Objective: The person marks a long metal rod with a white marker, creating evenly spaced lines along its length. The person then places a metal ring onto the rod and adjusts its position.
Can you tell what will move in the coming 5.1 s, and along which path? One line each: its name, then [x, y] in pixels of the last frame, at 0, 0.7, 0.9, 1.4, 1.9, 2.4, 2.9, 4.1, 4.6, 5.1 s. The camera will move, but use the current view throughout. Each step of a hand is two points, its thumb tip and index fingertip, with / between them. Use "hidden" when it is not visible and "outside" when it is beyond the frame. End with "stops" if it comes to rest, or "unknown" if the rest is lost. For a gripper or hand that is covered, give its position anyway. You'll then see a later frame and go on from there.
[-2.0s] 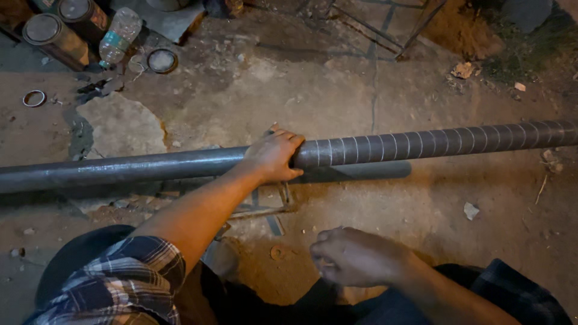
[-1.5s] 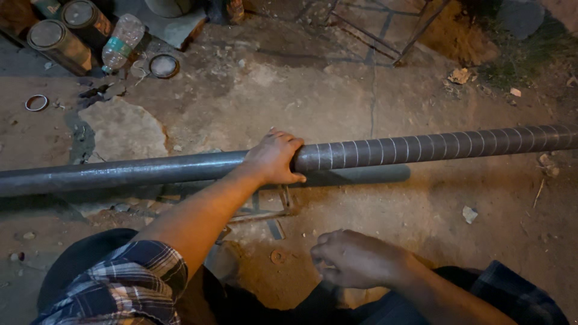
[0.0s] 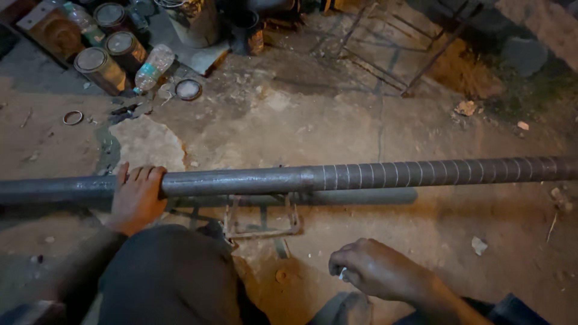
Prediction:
long metal pipe with white lines: [303, 179] [310, 179] [315, 179] [312, 170] [312, 175] [318, 180] [307, 182] [320, 186] [323, 184] [306, 181]
small white chalk marker: [342, 274] [338, 259] [337, 256] [334, 246] [330, 238] [339, 218] [337, 178] [331, 177] [342, 169] [343, 172]
left hand: [165, 193]/[163, 170] [177, 204]/[172, 187] [185, 201]/[180, 180] [192, 184]/[193, 166] [190, 192]/[191, 168] [192, 203]/[203, 171] [284, 184]/[300, 164] [323, 178]/[328, 176] [253, 177]/[262, 147] [222, 196]/[229, 159]
right hand: [348, 277]/[339, 274] [363, 282]/[363, 280] [363, 281]/[362, 278] [338, 251]/[333, 249] [333, 242]/[329, 240] [341, 220]/[337, 214] [338, 176]/[338, 169] [339, 178]/[337, 171] [347, 172]/[344, 165] [339, 164]/[336, 157]

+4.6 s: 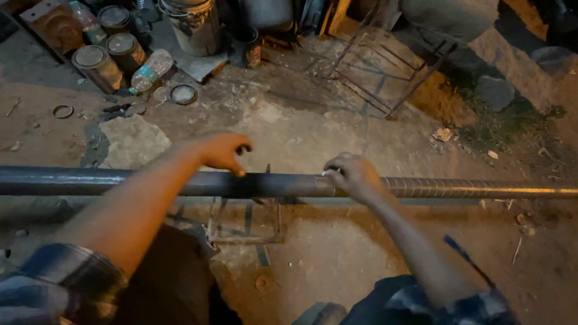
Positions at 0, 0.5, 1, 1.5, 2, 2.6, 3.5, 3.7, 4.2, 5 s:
long metal pipe with white lines: [307, 185] [291, 183] [298, 184] [305, 187] [296, 193] [298, 191] stops
small white chalk marker: [325, 172] [326, 176] [327, 179] [331, 181] [317, 183] stops
left hand: [242, 175]/[252, 148] [210, 191]/[220, 158] [211, 189]/[224, 157] [210, 198]/[227, 169] [193, 207]/[208, 171] [201, 211]/[207, 189] [201, 210]/[210, 190] [203, 210]/[210, 193] [206, 212]/[211, 186] [210, 206]/[214, 181]
right hand: [329, 175]/[327, 169] [322, 169]/[320, 164] [330, 178]/[328, 173] [335, 182]/[334, 176] [319, 184]/[320, 179] stops

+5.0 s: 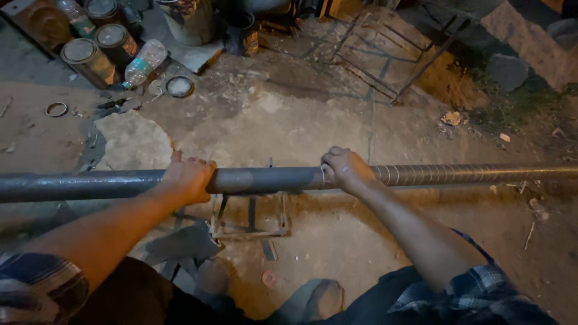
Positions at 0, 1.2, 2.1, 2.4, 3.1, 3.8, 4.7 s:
left hand: [205, 198]/[209, 171] [209, 204]/[211, 174] [210, 201]/[213, 178] [215, 187]/[215, 171] [217, 198]/[218, 175] [213, 200]/[215, 178] [222, 194]/[223, 167]

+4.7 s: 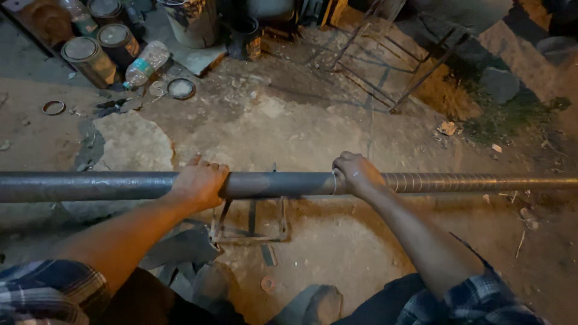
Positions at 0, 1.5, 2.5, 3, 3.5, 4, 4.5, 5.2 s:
small white chalk marker: [334, 172] [336, 175] [337, 186] [336, 179] [338, 182] [337, 175] hidden hidden
left hand: [222, 199]/[224, 171] [219, 202]/[219, 177] [219, 209]/[217, 186] [215, 204]/[217, 184] [221, 208]/[218, 179] [218, 198]/[219, 174] [212, 210]/[212, 177] [259, 196]/[261, 177]
right hand: [335, 171]/[335, 168] [337, 175]/[337, 171] [337, 188]/[337, 180] [337, 179]/[338, 175] [340, 182]/[338, 176] [338, 175]/[338, 171] [336, 229]/[335, 226] [327, 228]/[328, 221]

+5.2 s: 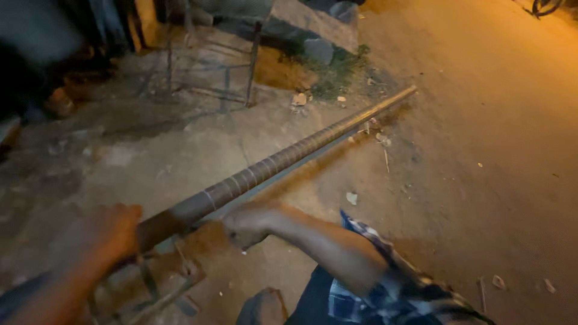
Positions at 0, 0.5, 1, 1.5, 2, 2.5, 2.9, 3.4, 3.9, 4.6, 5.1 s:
long metal pipe with white lines: [191, 209] [197, 205] [201, 206] [174, 217] [210, 201] [210, 196] [212, 196] [210, 202] [210, 200] [230, 188] [235, 186]
small white chalk marker: hidden [238, 264] [263, 176] hidden hidden hidden hidden hidden hidden hidden hidden
left hand: [142, 246]/[134, 226] [225, 225]/[207, 186] [225, 201]/[218, 186] [230, 195]/[217, 177] [233, 204]/[222, 186] [226, 205]/[219, 190] [230, 202]/[221, 186] [225, 207]/[218, 191] [229, 206]/[222, 190] [237, 204]/[229, 188] [233, 203]/[224, 187]
right hand: [222, 235]/[221, 229] [241, 259]/[240, 254] [272, 176]/[269, 175] [276, 155]/[271, 161] [259, 193]/[255, 182] [247, 196]/[248, 199] [250, 196]/[252, 200] [247, 201]/[248, 208] [250, 177]/[251, 175] [249, 189]/[230, 164] [254, 181]/[239, 173]

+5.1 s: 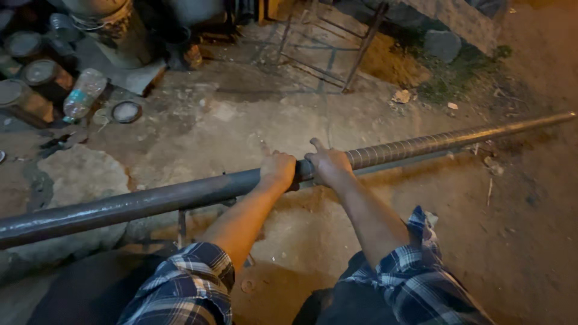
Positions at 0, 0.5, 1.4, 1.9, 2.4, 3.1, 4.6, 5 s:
left hand: [294, 186]/[290, 169] [299, 188]/[292, 162] [292, 188]/[288, 170] [274, 195]/[268, 177] [269, 184]/[270, 168] [278, 185]/[278, 171] [282, 190]/[278, 171] [285, 193]/[278, 172]

